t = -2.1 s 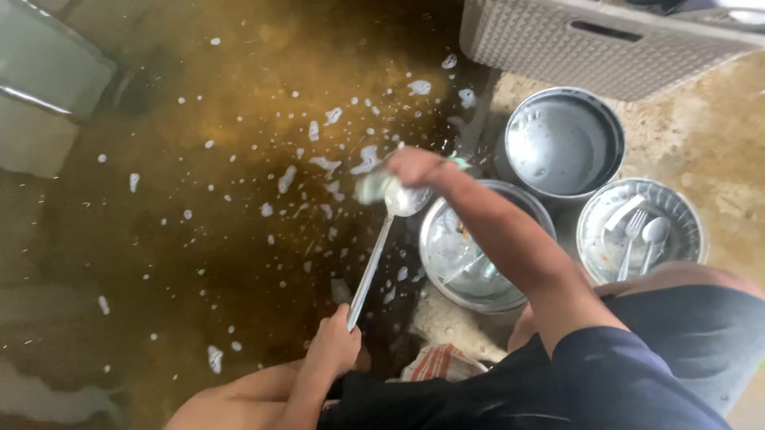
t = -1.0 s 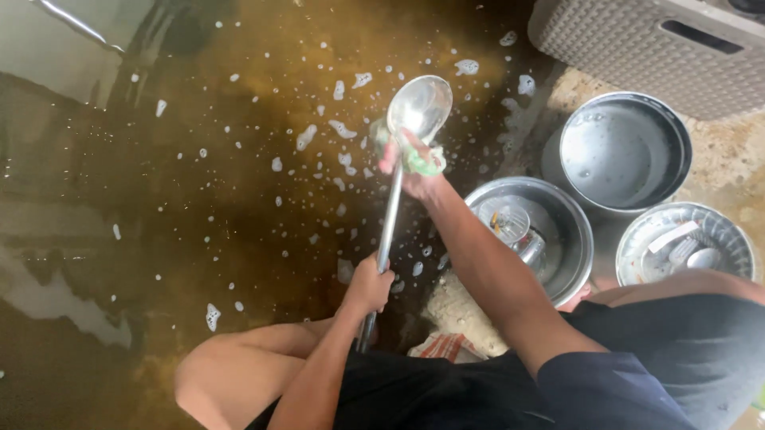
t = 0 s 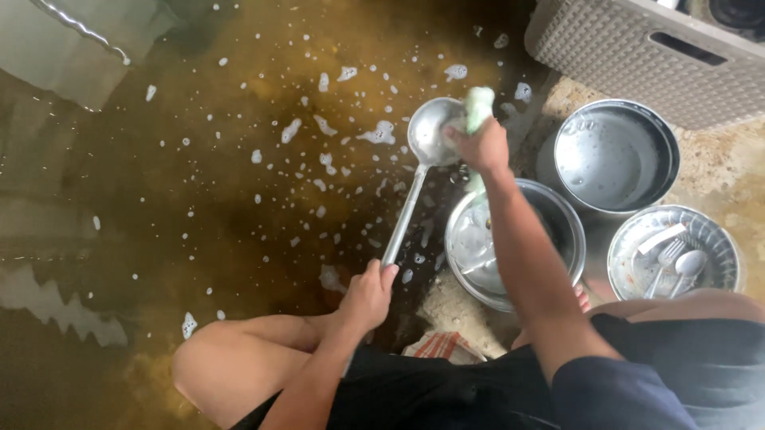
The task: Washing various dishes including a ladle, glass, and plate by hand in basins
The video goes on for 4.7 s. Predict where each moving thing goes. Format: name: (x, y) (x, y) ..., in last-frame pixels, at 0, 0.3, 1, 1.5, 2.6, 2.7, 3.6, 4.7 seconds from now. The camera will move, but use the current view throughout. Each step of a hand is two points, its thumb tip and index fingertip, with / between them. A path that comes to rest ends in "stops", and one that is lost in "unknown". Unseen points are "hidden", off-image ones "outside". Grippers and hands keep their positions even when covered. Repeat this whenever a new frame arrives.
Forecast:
long-handled steel ladle: (408, 210) (375, 210) (385, 225) (399, 205) (385, 216) (384, 217) (384, 200) (413, 237)
pale green dishcloth: (478, 113) (485, 94) (420, 173) (452, 145) (439, 133) (427, 153) (595, 164) (424, 150)
left hand: (394, 266)/(382, 274) (356, 263)/(341, 276) (369, 261)/(352, 258) (385, 256)/(375, 260) unknown
right hand: (446, 134)/(469, 131) (479, 109)/(488, 81) (443, 160)/(452, 172) (448, 136)/(449, 134) (425, 139)/(427, 165) (416, 166)/(430, 185) (564, 197)/(581, 172) (446, 132)/(447, 137)

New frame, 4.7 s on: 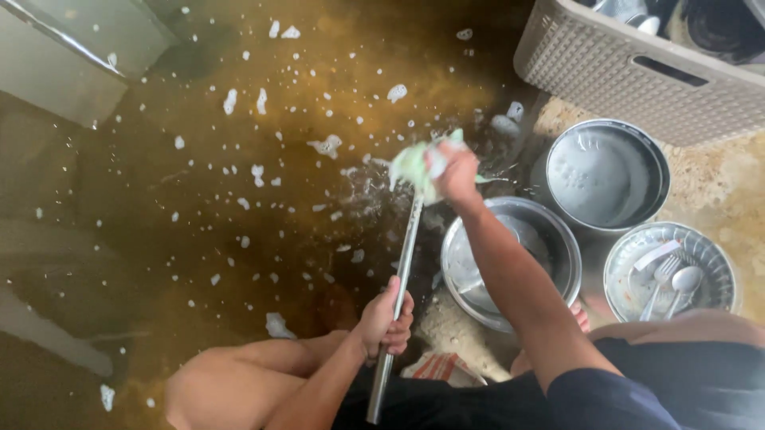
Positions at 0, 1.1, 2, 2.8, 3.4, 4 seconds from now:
long-handled steel ladle: (408, 251) (413, 219) (390, 203) (404, 235) (367, 228) (382, 224)
pale green dishcloth: (418, 165) (435, 175) (402, 214) (476, 163) (411, 169) (493, 114)
left hand: (395, 274)/(407, 312) (398, 254)/(405, 282) (376, 276)/(359, 280) (372, 325)/(353, 321) (282, 252)/(288, 238) (339, 304)/(326, 287)
right hand: (439, 147)/(441, 152) (454, 161)/(437, 153) (391, 183)/(392, 214) (458, 161)/(461, 163) (417, 170)/(438, 172) (486, 113)/(487, 101)

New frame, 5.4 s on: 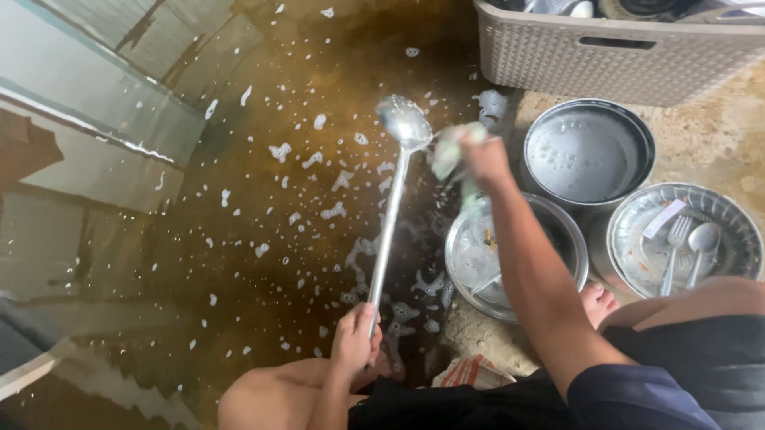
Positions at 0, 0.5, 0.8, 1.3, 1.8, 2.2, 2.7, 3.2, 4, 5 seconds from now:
long-handled steel ladle: (390, 221) (402, 234) (390, 232) (412, 235) (460, 243) (417, 219) (404, 226) (399, 226) (383, 201) (418, 235)
pale green dishcloth: (453, 152) (412, 107) (402, 125) (419, 121) (417, 169) (509, 128) (466, 109) (465, 111) (402, 165) (446, 128)
left hand: (371, 304)/(378, 325) (389, 346)/(378, 347) (390, 341)/(381, 344) (393, 345)/(388, 347) (406, 333)/(398, 334) (397, 334)/(389, 336) (377, 320)/(371, 326) (373, 319)/(365, 327) (424, 311)/(415, 315) (423, 313)/(413, 329)
right hand: (464, 140)/(459, 147) (426, 120)/(424, 101) (407, 151)/(403, 146) (432, 133)/(431, 129) (431, 150)/(420, 148) (524, 136)/(503, 105) (456, 112)/(466, 108) (462, 112)/(484, 94) (388, 167)/(409, 144) (418, 158)/(435, 174)

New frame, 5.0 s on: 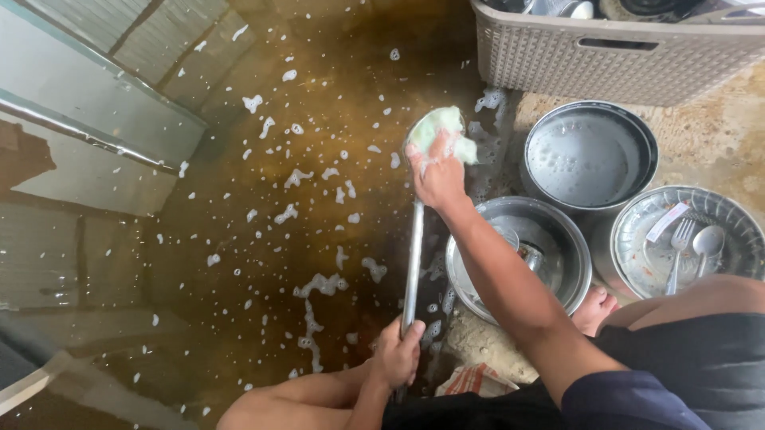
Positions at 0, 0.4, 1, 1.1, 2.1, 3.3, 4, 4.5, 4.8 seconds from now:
long-handled steel ladle: (416, 241) (409, 241) (398, 222) (407, 226) (428, 218) (286, 158) (375, 212) (380, 231) (368, 242)
pale green dishcloth: (442, 131) (415, 137) (415, 170) (429, 147) (417, 158) (402, 240) (585, 171) (594, 169) (600, 175)
left hand: (423, 321)/(413, 337) (426, 324)/(416, 337) (404, 301)/(409, 326) (406, 301)/(410, 334) (418, 301)/(408, 299) (297, 172)/(330, 178) (390, 220)/(397, 230) (397, 234)/(377, 232) (479, 222)/(470, 211)
right hand: (414, 162)/(432, 178) (406, 148)/(413, 132) (454, 146)/(417, 116) (449, 139)/(434, 116) (414, 147)/(419, 159) (388, 240)/(392, 241) (572, 165)/(589, 149) (572, 178)/(594, 156) (579, 175)/(588, 167)

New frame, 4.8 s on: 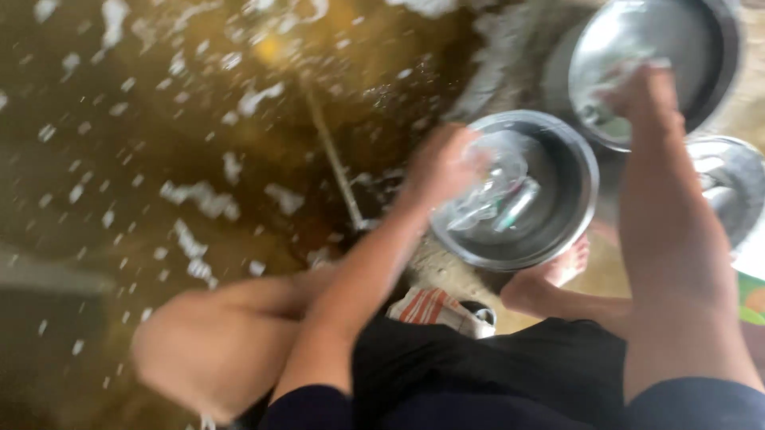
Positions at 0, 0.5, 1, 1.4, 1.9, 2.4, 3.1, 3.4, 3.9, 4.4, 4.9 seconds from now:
pale green dishcloth: (616, 98) (609, 84) (637, 77) (635, 78) (639, 81) (635, 88) (642, 82) (638, 98) (573, 88) (365, 143) (400, 176)
clear ribbed drinking glass: (502, 167) (478, 153) (512, 161) (385, 132) (382, 146) (205, 94) (346, 169) (360, 164) (303, 123) (346, 153) (366, 178)
left hand: (483, 154)/(476, 135) (527, 163)/(498, 140) (516, 152)/(500, 156) (374, 146)/(393, 131) (379, 133)/(379, 131) (203, 82)/(189, 72) (355, 158)/(344, 153) (347, 149)/(363, 150) (307, 113)/(265, 104) (367, 169)/(328, 132) (348, 160)/(337, 143)
right hand: (593, 93)/(605, 83) (587, 100)/(613, 80) (585, 116)/(621, 86) (588, 109)/(618, 79) (596, 108)/(628, 88) (600, 106)/(635, 85) (592, 118)/(631, 65) (627, 102)/(630, 88) (615, 84)/(608, 57) (359, 198)/(374, 183) (382, 141)/(364, 139)

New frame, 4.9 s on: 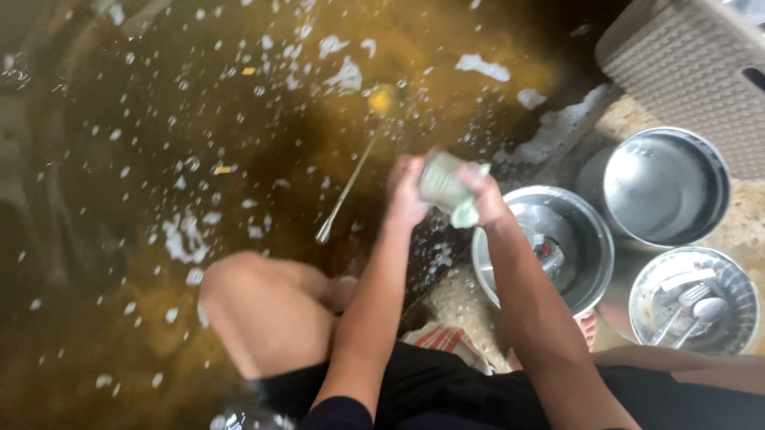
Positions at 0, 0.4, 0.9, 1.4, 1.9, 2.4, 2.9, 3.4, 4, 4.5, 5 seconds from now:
pale green dishcloth: (460, 197) (427, 193) (434, 204) (438, 196) (445, 193) (448, 194) (465, 184) (464, 168) (454, 175) (450, 166) (693, 216)
clear ribbed drinking glass: (442, 182) (420, 190) (430, 199) (427, 195) (429, 193) (430, 191) (451, 198) (431, 180) (428, 174) (389, 156) (393, 168)
left hand: (435, 164)/(426, 155) (424, 157)/(417, 165) (433, 162)/(421, 175) (432, 165)/(421, 177) (421, 167)/(423, 178) (432, 160)/(425, 169) (472, 230)/(468, 185) (441, 171)/(435, 162) (441, 165)/(413, 152) (418, 159)/(382, 147) (414, 178)/(384, 169)
right hand: (456, 165)/(440, 165) (404, 222)/(417, 213) (428, 233)/(441, 229) (444, 232)/(451, 231) (434, 227)/(438, 215) (429, 229)/(441, 217) (440, 186)/(452, 179) (446, 173)/(450, 173) (465, 157)/(454, 159) (452, 163)/(455, 163) (686, 199)/(696, 215)

